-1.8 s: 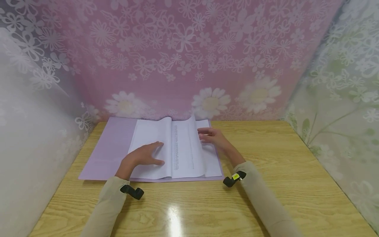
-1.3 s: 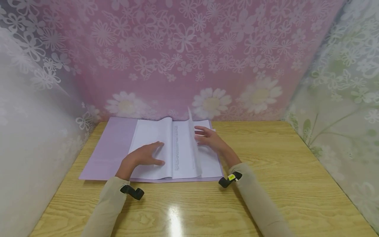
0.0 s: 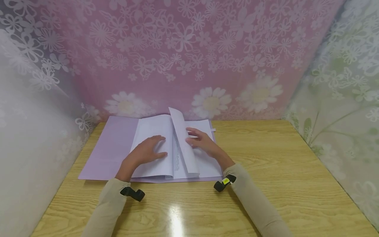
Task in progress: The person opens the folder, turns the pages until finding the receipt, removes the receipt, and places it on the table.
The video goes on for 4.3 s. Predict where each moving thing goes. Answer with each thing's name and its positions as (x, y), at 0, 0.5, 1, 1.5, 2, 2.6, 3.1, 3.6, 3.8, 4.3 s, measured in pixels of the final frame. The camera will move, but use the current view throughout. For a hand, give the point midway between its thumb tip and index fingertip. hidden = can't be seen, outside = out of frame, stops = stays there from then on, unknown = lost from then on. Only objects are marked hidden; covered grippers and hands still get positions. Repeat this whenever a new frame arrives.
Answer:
white printed page: (183, 143) (180, 143) (178, 143) (173, 144) (168, 145) (162, 146) (159, 146) (157, 146) (156, 147) (154, 148)
left hand: (170, 146) (178, 137) (182, 142) (179, 142) (177, 142) (174, 144) (171, 144) (167, 144) (166, 146) (163, 148)
right hand: (190, 134) (188, 135) (188, 135) (187, 136) (187, 136) (188, 137) (195, 133) (206, 128) (210, 128) (213, 130)

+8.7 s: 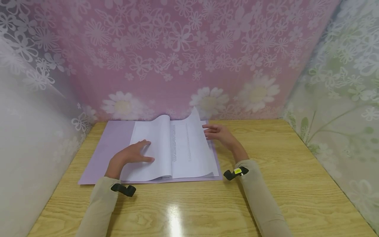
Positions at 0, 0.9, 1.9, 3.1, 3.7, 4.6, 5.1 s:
white printed page: (192, 147) (184, 142) (157, 147) (150, 150) stops
right hand: (208, 131) (190, 135) (173, 137) (167, 139) (172, 135) (191, 129) (191, 131)

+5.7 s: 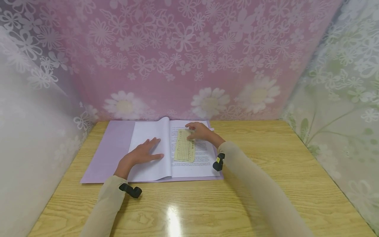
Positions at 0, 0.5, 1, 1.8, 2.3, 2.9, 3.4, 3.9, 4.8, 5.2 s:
pale yellow receipt: (185, 145) (185, 146) (185, 146) (184, 148) (185, 152) (190, 152) (194, 143) (203, 137) (224, 132) (233, 132)
right hand: (190, 132) (190, 133) (190, 133) (191, 133) (193, 135) (201, 134) (209, 128) (221, 125) (245, 124) (255, 125)

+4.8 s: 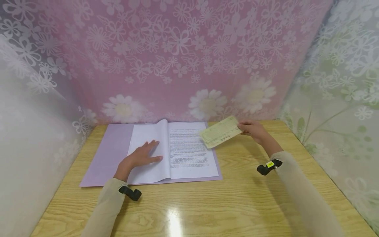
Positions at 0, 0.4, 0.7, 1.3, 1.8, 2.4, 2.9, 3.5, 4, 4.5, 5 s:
pale yellow receipt: (221, 132) (230, 132) (236, 134) (239, 136) (239, 138) (238, 141) stops
right hand: (242, 124) (251, 126) (258, 128) (260, 131) (258, 134) (257, 139) stops

